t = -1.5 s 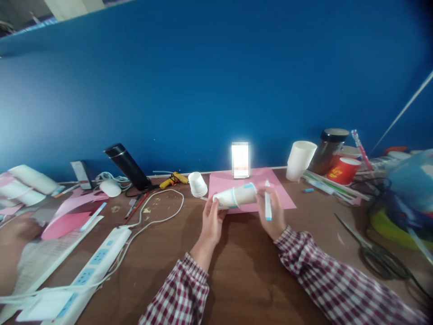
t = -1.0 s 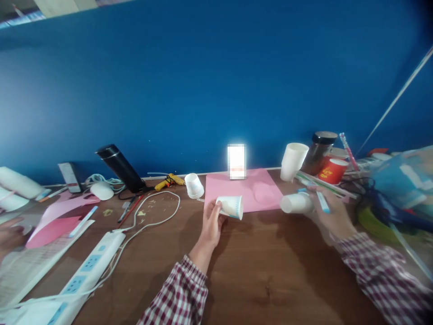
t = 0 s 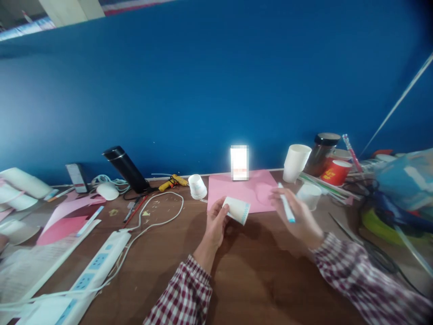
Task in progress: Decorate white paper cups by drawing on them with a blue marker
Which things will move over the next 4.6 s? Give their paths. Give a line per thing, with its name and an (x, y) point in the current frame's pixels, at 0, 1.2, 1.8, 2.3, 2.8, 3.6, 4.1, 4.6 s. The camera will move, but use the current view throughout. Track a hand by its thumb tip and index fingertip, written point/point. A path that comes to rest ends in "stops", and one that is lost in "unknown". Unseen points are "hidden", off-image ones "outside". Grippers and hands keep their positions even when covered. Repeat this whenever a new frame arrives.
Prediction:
white paper cup with blue markings: (237, 210) (231, 207) (228, 203) (228, 201) (231, 203) (230, 203) (226, 204) (224, 204)
white marker with blue end: (286, 205) (248, 237) (254, 240) (263, 223) (263, 212) (259, 211) (265, 195) (257, 197)
left hand: (228, 204)/(228, 198) (223, 203)/(226, 202) (221, 202)/(229, 200) (218, 199)/(233, 199) (224, 202)/(233, 199) (223, 201)/(233, 199) (216, 201)/(227, 200) (216, 200)/(227, 199)
right hand: (274, 200)/(273, 193) (240, 234)/(233, 228) (244, 233)/(237, 225) (248, 218)/(241, 213) (245, 210)/(247, 206) (245, 209)/(244, 207) (256, 193)/(254, 203) (249, 196)/(251, 208)

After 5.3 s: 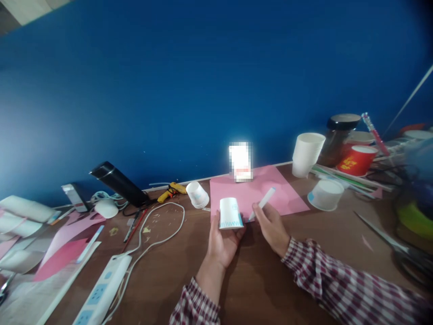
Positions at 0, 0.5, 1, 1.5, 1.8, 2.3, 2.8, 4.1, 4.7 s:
white marker with blue end: (262, 202) (265, 202) (275, 208) (270, 223) (270, 221) (269, 219) (269, 219) (265, 220) (267, 215)
left hand: (220, 209)/(231, 207) (221, 210)/(230, 206) (219, 208)/(231, 206) (226, 210)/(238, 206) (228, 212)/(238, 207) (229, 211)/(238, 207) (229, 211)/(239, 206) (232, 214)/(238, 211) (233, 215)/(239, 209)
right hand: (254, 203)/(257, 215) (254, 203)/(255, 213) (259, 206)/(257, 204) (252, 221)/(250, 219) (254, 219)/(251, 217) (253, 217)/(251, 216) (253, 218)/(250, 217) (250, 219)/(249, 220) (252, 214)/(251, 216)

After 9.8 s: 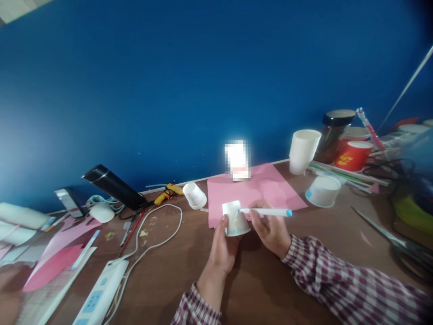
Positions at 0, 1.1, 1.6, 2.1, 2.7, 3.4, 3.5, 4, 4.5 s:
white marker with blue end: (267, 211) (268, 210) (268, 211) (268, 213) (265, 220) stops
right hand: (252, 210)/(249, 211) (252, 208)/(250, 210) (253, 209)/(250, 210) (252, 211)/(249, 211) (248, 219)/(246, 219) stops

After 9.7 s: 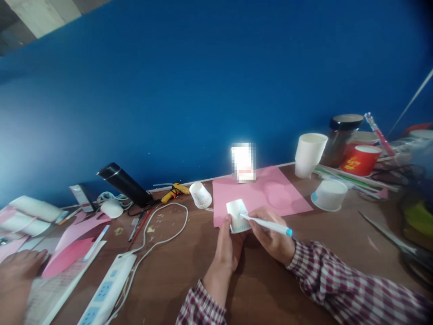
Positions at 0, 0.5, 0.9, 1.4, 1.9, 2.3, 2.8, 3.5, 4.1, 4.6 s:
white marker with blue end: (267, 224) (267, 224) (267, 224) (269, 222) (268, 222) (268, 222) (268, 221) (268, 219) (275, 212) (279, 208)
right hand: (251, 220)/(248, 219) (252, 219)/(248, 219) (251, 219)/(248, 218) (253, 217)/(250, 218) (252, 217)/(249, 217) (253, 218)/(249, 217) (253, 217)/(249, 217) (253, 216)/(250, 217) (259, 210)/(257, 210) (261, 206)/(260, 207)

